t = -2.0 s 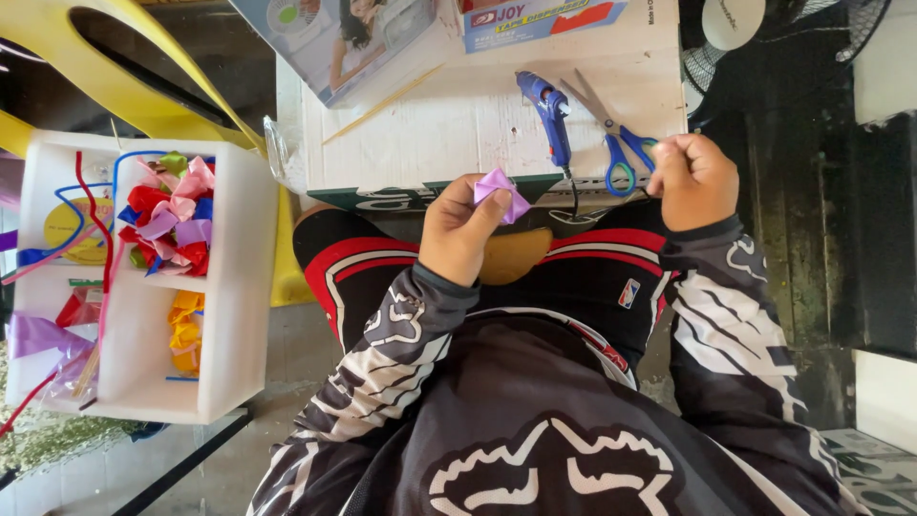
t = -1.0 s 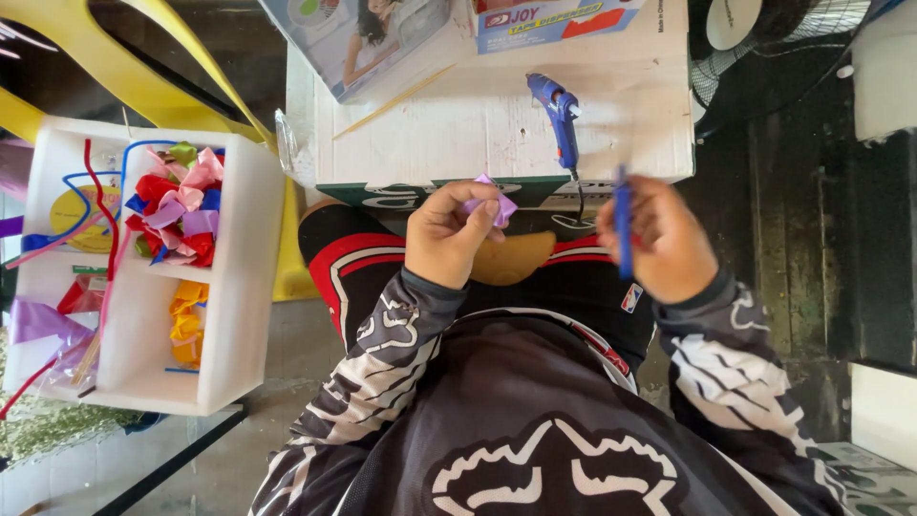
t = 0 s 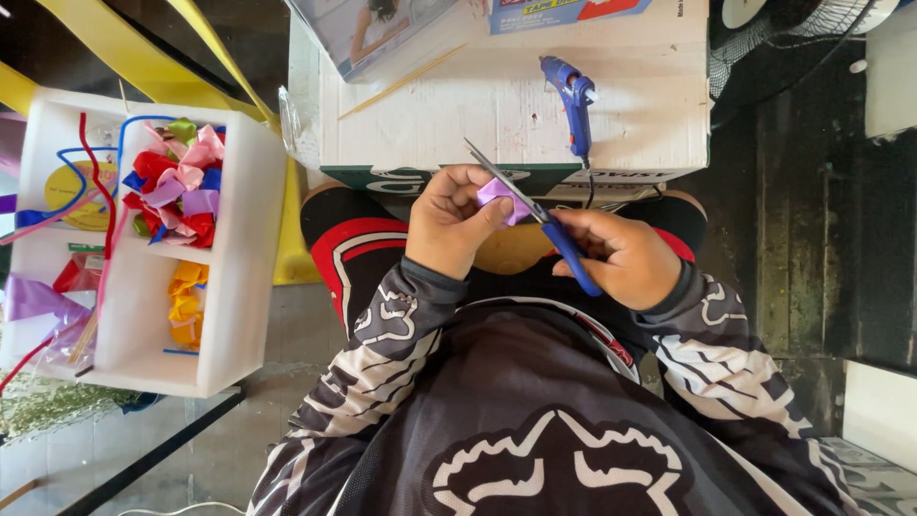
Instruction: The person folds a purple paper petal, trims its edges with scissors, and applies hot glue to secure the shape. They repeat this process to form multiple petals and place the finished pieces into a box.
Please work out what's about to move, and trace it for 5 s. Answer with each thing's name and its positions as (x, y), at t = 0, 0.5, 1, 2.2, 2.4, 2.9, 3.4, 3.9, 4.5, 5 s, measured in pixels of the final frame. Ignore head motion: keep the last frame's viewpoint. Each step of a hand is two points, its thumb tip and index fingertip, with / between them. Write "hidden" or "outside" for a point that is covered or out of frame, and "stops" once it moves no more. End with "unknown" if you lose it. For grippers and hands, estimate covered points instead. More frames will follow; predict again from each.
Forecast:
purple folded ribbon petal: (503, 199) (507, 203) (507, 203) (503, 208) (501, 221) (495, 228) (494, 234) (464, 192) (505, 215) (504, 208)
blue-handled scissors: (540, 214) (541, 217) (565, 189) (584, 193) (621, 186) (707, 178) (678, 166) (640, 141) (629, 150) (629, 150)
left hand: (515, 201)/(492, 180) (519, 206)/(496, 183) (521, 207)/(496, 182) (515, 210)/(495, 196) (513, 221)/(491, 219) (501, 229)/(483, 228) (505, 233)/(482, 237) (464, 193)/(466, 194) (505, 199)/(503, 202) (489, 201)/(490, 198)
right hand: (554, 271)/(551, 213) (557, 291)/(547, 204) (561, 254)/(570, 191) (573, 261)/(591, 185) (601, 248)/(621, 197) (650, 224)/(685, 200) (661, 212)/(696, 164) (672, 164)/(678, 143) (515, 204)/(517, 222) (569, 212)/(551, 163)

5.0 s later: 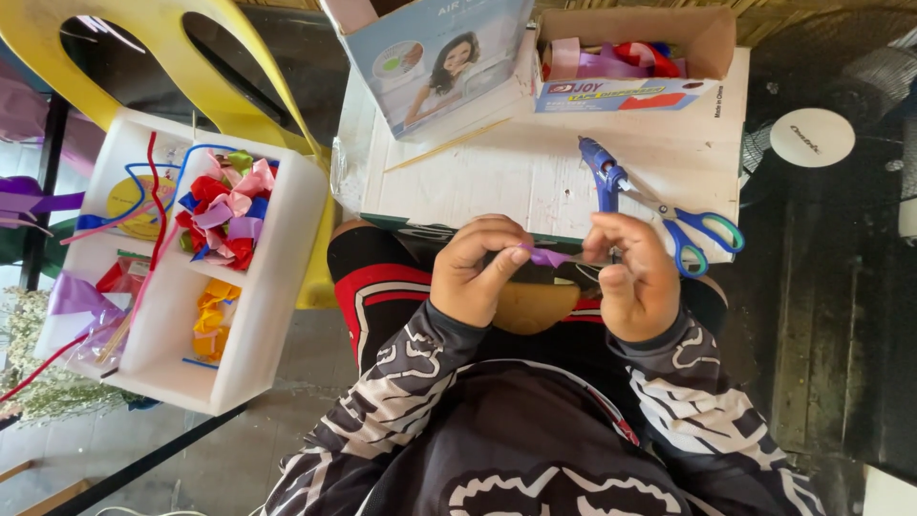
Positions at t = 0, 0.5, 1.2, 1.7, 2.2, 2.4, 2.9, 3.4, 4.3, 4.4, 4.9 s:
purple folded ribbon petal: (543, 257) (547, 269) (526, 274) (542, 282) (538, 285) (539, 285) (539, 289) (541, 289) (532, 273) (531, 273) (547, 281)
blue hot glue gun: (605, 172) (605, 172) (637, 221) (645, 298) (640, 299) (641, 298) (641, 299) (640, 299) (604, 195) stops
left hand: (530, 248)/(530, 245) (534, 278)/(531, 264) (517, 279)/(510, 264) (537, 285)/(530, 273) (538, 290)/(530, 277) (538, 292)/(531, 278) (539, 292)/(533, 278) (541, 293)/(535, 279) (518, 269)/(516, 261) (516, 268)/(515, 260) (533, 277)/(532, 268)
right hand: (607, 270)/(593, 219) (723, 226)/(724, 216) (624, 234)/(612, 213) (631, 315)/(628, 304) (628, 317)/(628, 313) (630, 315)/(633, 318) (619, 313)/(631, 320) (624, 317)/(649, 326) (590, 207)/(611, 204) (587, 208)/(613, 202) (588, 236)/(628, 198)

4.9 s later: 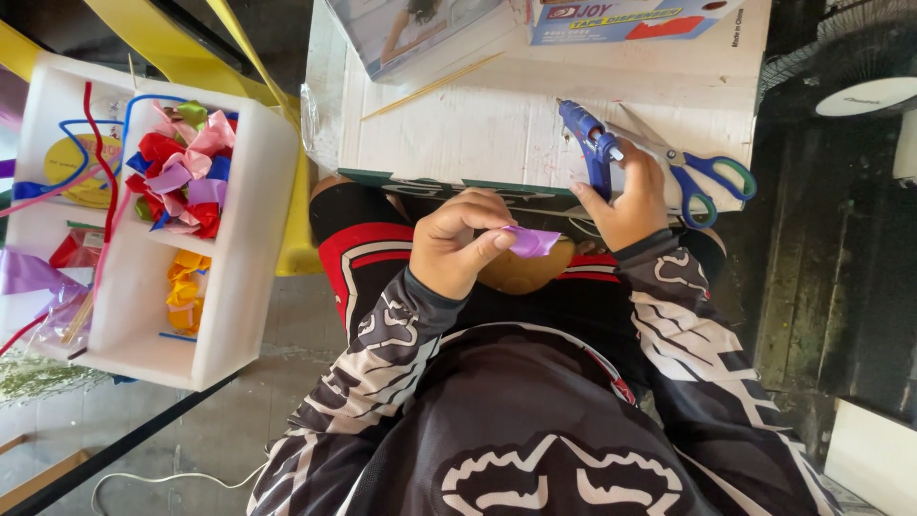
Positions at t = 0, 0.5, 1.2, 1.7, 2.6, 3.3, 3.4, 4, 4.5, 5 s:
purple folded ribbon petal: (530, 241) (528, 249) (533, 249) (528, 242) (554, 230) (550, 241) (550, 242) (551, 248) (553, 259) (550, 263)
left hand: (516, 236)/(514, 226) (516, 235)/(513, 234) (500, 281)/(507, 173) (476, 278)/(445, 135) (468, 208)/(469, 207) (493, 217)/(491, 231) (476, 210)/(496, 247) (466, 203)/(488, 240) (554, 262)/(555, 251) (555, 267)/(554, 255)
right hand: (575, 187)/(619, 143) (631, 207)/(677, 171) (543, 257)/(552, 254) (541, 253)/(551, 248) (564, 240)/(568, 244) (564, 245)/(568, 249) (562, 249)/(571, 250) (566, 255)/(574, 255) (559, 264)/(573, 256) (567, 264)/(576, 263)

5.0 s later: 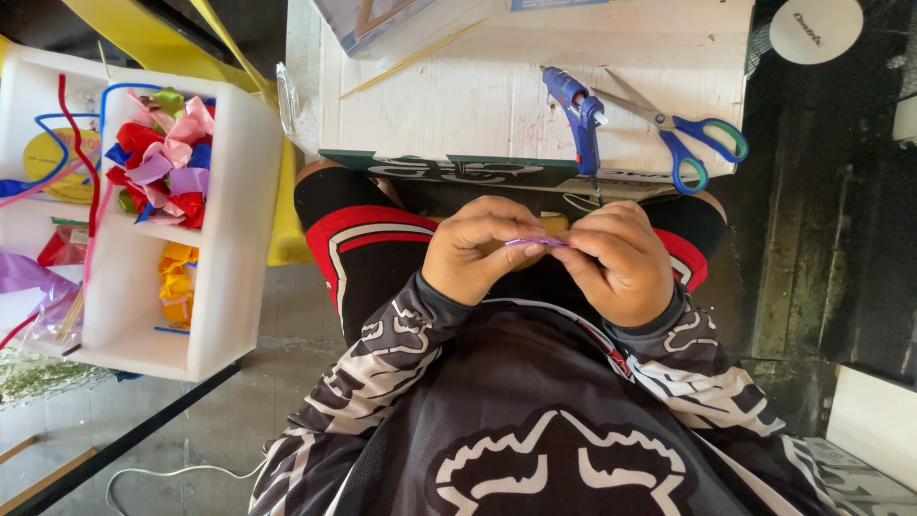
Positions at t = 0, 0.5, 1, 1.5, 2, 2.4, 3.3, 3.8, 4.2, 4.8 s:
purple folded ribbon petal: (539, 242) (541, 243) (532, 236) (534, 232) (554, 227) (566, 228) (545, 243) (543, 249) (540, 244) (528, 235)
left hand: (544, 247)/(542, 234) (529, 241)/(536, 228) (467, 193)/(472, 193) (411, 181)/(442, 210) (465, 179)/(461, 182) (466, 198)/(457, 192) (545, 248)/(543, 236) (545, 250)/(542, 246) (547, 252)/(546, 247) (533, 245)/(531, 235)
right hand: (556, 243)/(565, 241) (552, 243)/(559, 243) (552, 243)/(557, 247) (552, 245)/(559, 249) (569, 238)/(576, 245) (577, 242)/(586, 245) (559, 238)/(564, 242) (555, 240)/(558, 243) (557, 235)/(556, 243) (581, 205)/(606, 202)

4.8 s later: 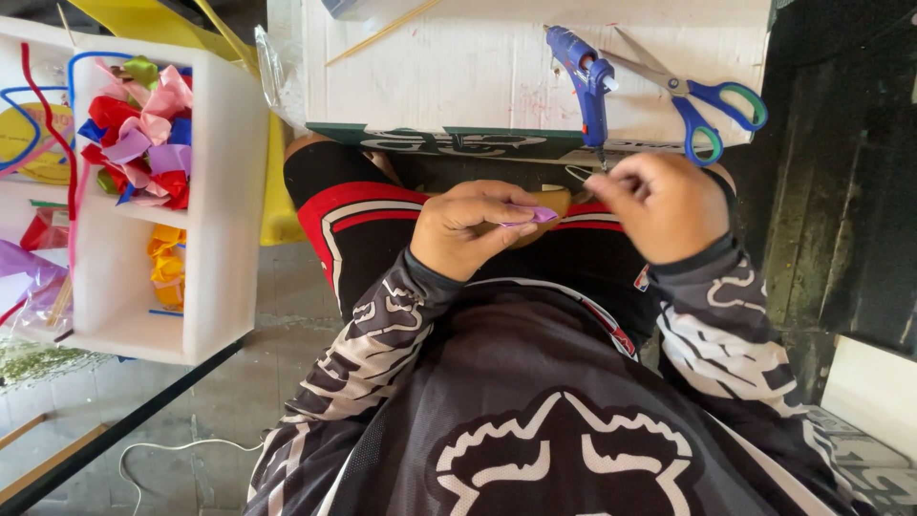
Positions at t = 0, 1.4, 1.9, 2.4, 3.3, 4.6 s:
purple folded ribbon petal: (532, 215) (504, 204) (508, 204) (509, 204) (511, 205) (493, 196)
blue hot glue gun: (587, 72) (633, 208) (634, 210) (633, 210) (635, 210) (586, 66)
left hand: (537, 226)/(535, 216) (514, 210)/(507, 196) (518, 214)/(513, 200) (520, 213)/(515, 199) (517, 212)/(514, 204) (489, 192)/(483, 197)
right hand: (587, 180)/(614, 176) (608, 230)/(623, 226) (615, 229)/(618, 212) (611, 231)/(633, 217) (610, 229)/(650, 225) (569, 93)/(594, 82)

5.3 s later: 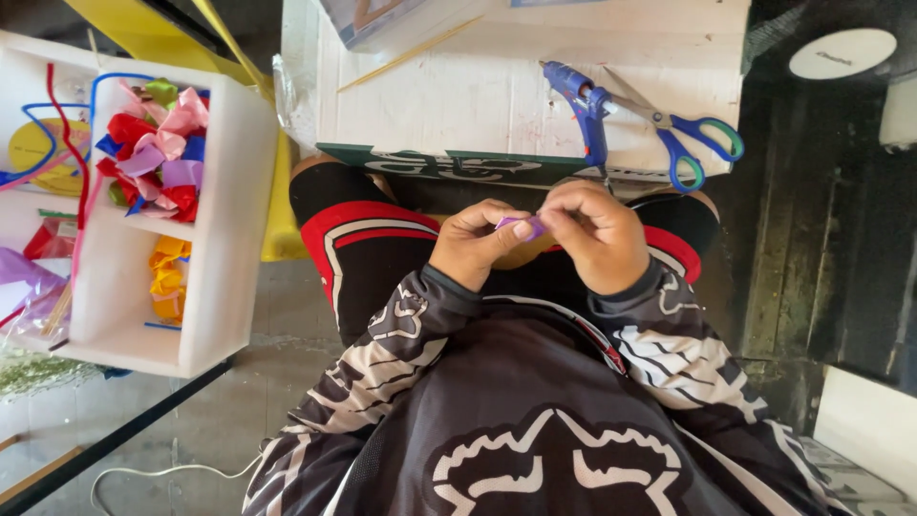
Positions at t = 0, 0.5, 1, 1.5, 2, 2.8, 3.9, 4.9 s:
left hand: (531, 225)/(527, 216) (517, 219)/(515, 215) (522, 222)/(520, 218) (522, 223)/(521, 217) (524, 221)/(524, 216) (490, 205)/(527, 201) (515, 214)/(515, 194) (506, 230)/(508, 223)
right hand: (540, 214)/(543, 212) (586, 223)/(554, 178) (546, 216)/(545, 226) (538, 220)/(534, 214) (551, 208)/(551, 232) (558, 202)/(563, 234) (555, 201)/(557, 223) (617, 215)/(603, 240)

